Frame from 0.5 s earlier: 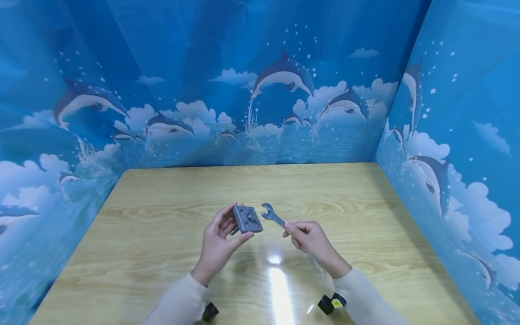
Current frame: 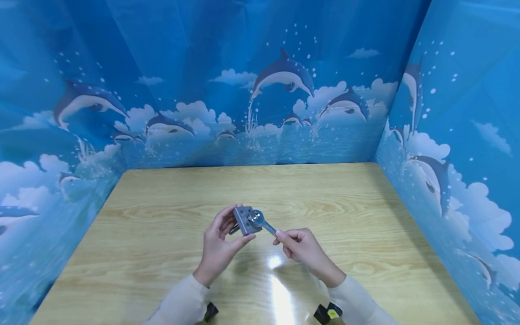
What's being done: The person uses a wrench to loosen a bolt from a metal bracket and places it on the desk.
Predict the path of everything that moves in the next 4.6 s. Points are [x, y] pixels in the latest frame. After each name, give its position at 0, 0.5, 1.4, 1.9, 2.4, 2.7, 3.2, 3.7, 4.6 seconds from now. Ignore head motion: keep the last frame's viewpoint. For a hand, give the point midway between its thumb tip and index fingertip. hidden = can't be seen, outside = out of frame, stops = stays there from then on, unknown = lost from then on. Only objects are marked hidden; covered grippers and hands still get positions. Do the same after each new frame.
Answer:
silver combination wrench: [284, 240] [281, 242] [294, 247] [298, 241] [307, 230] [311, 229] stops
gray square metal bracket: [247, 220] [247, 221] [250, 252] [252, 251] [244, 226] [242, 220] stops
metal hex bolt: [246, 221] [245, 223] [250, 251] [254, 249] [245, 225] [242, 219] stops
left hand: [244, 221] [245, 222] [247, 241] [248, 239] [238, 221] [235, 216] stops
right hand: [275, 239] [273, 242] [281, 249] [286, 244] [298, 232] [306, 229] [309, 228] [310, 227] [305, 222]

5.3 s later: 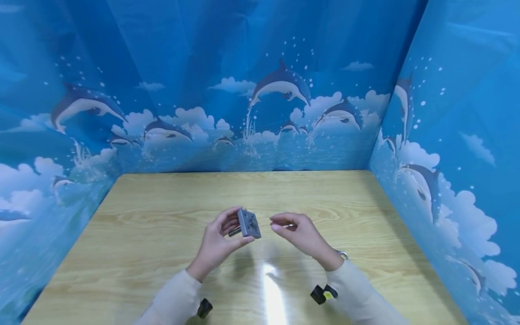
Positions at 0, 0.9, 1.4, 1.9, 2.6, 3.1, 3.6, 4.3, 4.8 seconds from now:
gray square metal bracket: [249, 224] [255, 229] [256, 230] [256, 232] stops
metal hex bolt: [244, 227] [248, 232] [250, 233] [250, 234] stops
left hand: [246, 224] [256, 230] [256, 231] stops
right hand: [270, 223] [258, 227] [259, 229] stops

